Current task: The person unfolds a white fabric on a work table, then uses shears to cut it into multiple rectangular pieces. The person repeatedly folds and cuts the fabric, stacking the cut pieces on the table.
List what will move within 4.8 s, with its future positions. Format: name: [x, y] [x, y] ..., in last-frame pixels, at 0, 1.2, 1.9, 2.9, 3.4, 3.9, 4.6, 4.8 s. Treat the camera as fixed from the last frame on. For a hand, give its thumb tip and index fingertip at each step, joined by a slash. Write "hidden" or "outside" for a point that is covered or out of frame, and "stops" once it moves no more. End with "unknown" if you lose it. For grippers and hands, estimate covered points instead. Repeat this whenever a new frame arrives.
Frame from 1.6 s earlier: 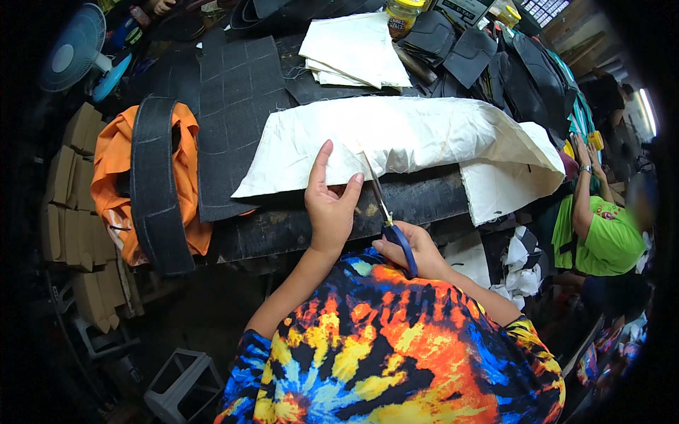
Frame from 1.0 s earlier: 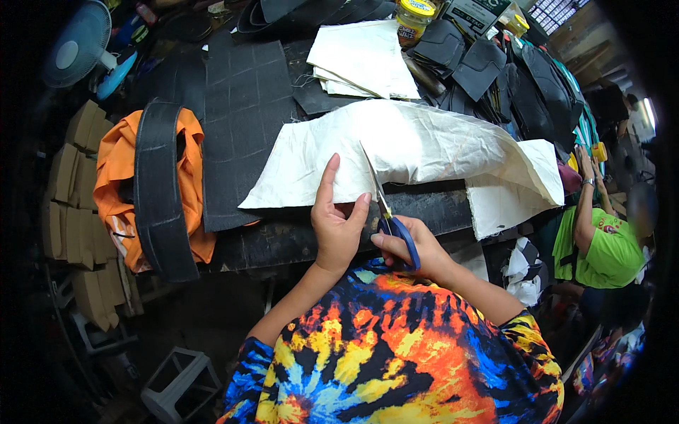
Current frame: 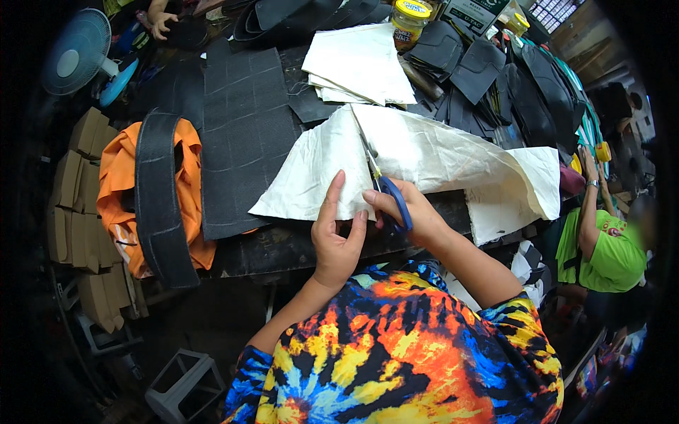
blue-handled shears: [377, 175] [470, 146] [389, 214] [375, 207] [368, 195] [370, 173] [388, 173] [412, 183]
long white fabric strip: [446, 157] [470, 183] stops
white rectangular fabric piece: [316, 175] [286, 111] [296, 121] [316, 150] [311, 163] [316, 181] [307, 195] [284, 131]
left hand: [364, 214]/[343, 174] [332, 148]/[313, 112] [338, 140]/[319, 118] [350, 187]/[324, 157] [337, 208]/[314, 179] [340, 230]/[319, 195] [313, 232]/[290, 194] [284, 136]/[261, 92]
right hand: [366, 191]/[365, 202] [449, 171]/[454, 168] [393, 247]/[384, 243] [363, 226]/[359, 240] [360, 212]/[354, 230] [374, 182]/[361, 199] [385, 189]/[383, 207] [415, 205]/[406, 223]

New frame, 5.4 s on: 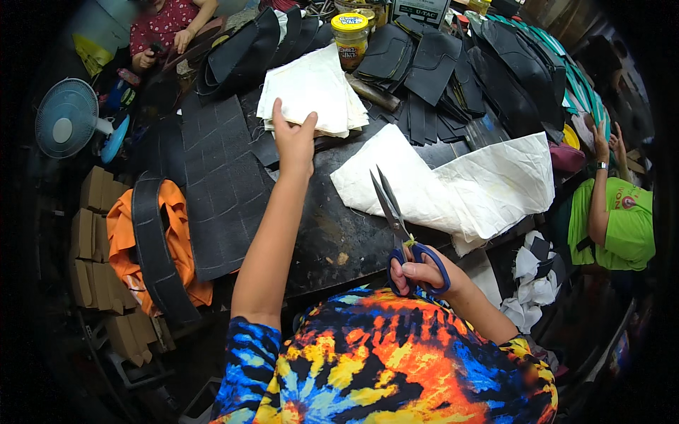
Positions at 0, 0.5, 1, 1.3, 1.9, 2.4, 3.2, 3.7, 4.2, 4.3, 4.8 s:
blue-handled shears: [403, 235] [500, 220] [546, 203] [536, 184] [516, 176] [617, 142] [428, 83] [441, 176] [395, 266] [397, 266] [390, 266]
long white fabric strip: [451, 191] [455, 192] [388, 122] [369, 172] [377, 186] [395, 172] [375, 175] [384, 173] [380, 186] stops
left hand: [316, 114]/[288, 99] [369, 183]/[353, 155] [184, 137]/[180, 123] [189, 194]/[184, 185] [215, 196]/[212, 185] [212, 196]/[207, 182] [287, 251]/[276, 226] [317, 252]/[306, 225] [328, 267]/[316, 239] [329, 266]/[317, 238] [332, 274]/[320, 243]
right hand: [401, 269]/[400, 275] [484, 241]/[495, 235] [521, 212]/[542, 211] [512, 185]/[533, 189] [501, 192]/[518, 190] [594, 147]/[596, 135] [444, 110]/[447, 89] [439, 202]/[450, 198] [410, 265]/[402, 305] [412, 265]/[403, 306] [400, 266]/[394, 299]

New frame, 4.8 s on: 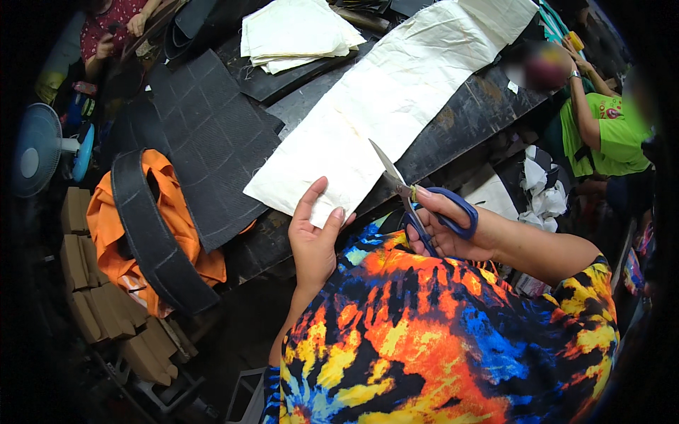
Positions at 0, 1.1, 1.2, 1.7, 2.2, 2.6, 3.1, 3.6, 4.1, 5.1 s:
blue-handled shears: [407, 191] [392, 182] [396, 185] [391, 174] [361, 132] [343, 130] [340, 65] [418, 132] [394, 103] [397, 120]
long white fabric strip: [387, 101] [394, 94] [392, 94] [411, 79] [425, 64] [439, 22] stops
white rectangular fabric piece: hidden hidden hidden hidden [318, 183] [323, 188] [374, 163] [240, 96] [255, 101] [296, 125]
left hand: [341, 209]/[322, 177] [340, 218]/[324, 188] [340, 218]/[322, 187] [352, 225]/[331, 193] [350, 229]/[333, 194] [344, 260]/[345, 224] [357, 174]/[342, 109] [233, 111]/[239, 91] [251, 114]/[238, 94] [287, 148]/[269, 110]
right hand: [420, 189]/[417, 229] [388, 204]/[399, 224] [389, 216]/[402, 230] [381, 191]/[392, 208] [359, 144]/[353, 162] [348, 166]/[346, 170] [384, 125]/[368, 121] [456, 164]/[421, 177] [448, 119]/[398, 155] [432, 161]/[409, 181]

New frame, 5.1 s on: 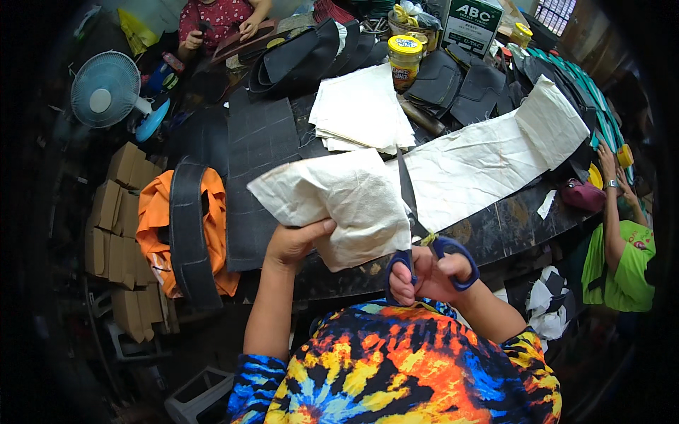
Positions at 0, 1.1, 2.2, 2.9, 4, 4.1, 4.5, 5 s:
blue-handled shears: [420, 233] [457, 186] [451, 269] [420, 266] [428, 246] [428, 238] [429, 219] [425, 213]
long white fabric strip: [483, 159] [483, 159] [483, 159] [442, 206] [449, 204] [451, 204] [454, 200] [462, 200]
white rectangular fabric piece: [342, 204] [394, 220] [362, 105] stops
left hand: [332, 223]/[327, 186] [346, 243]/[356, 196] [410, 280]/[394, 227] [390, 239]/[372, 207] [401, 253]/[386, 216] [403, 257]/[389, 218] [403, 262]/[393, 225] [402, 270]/[393, 233]
right hand: [435, 269]/[415, 279] [438, 224]/[434, 204] [447, 291]/[448, 298] [410, 293]/[413, 288] [415, 269]/[419, 274] [416, 262]/[419, 269] [421, 249]/[423, 253] [412, 239]/[420, 238]

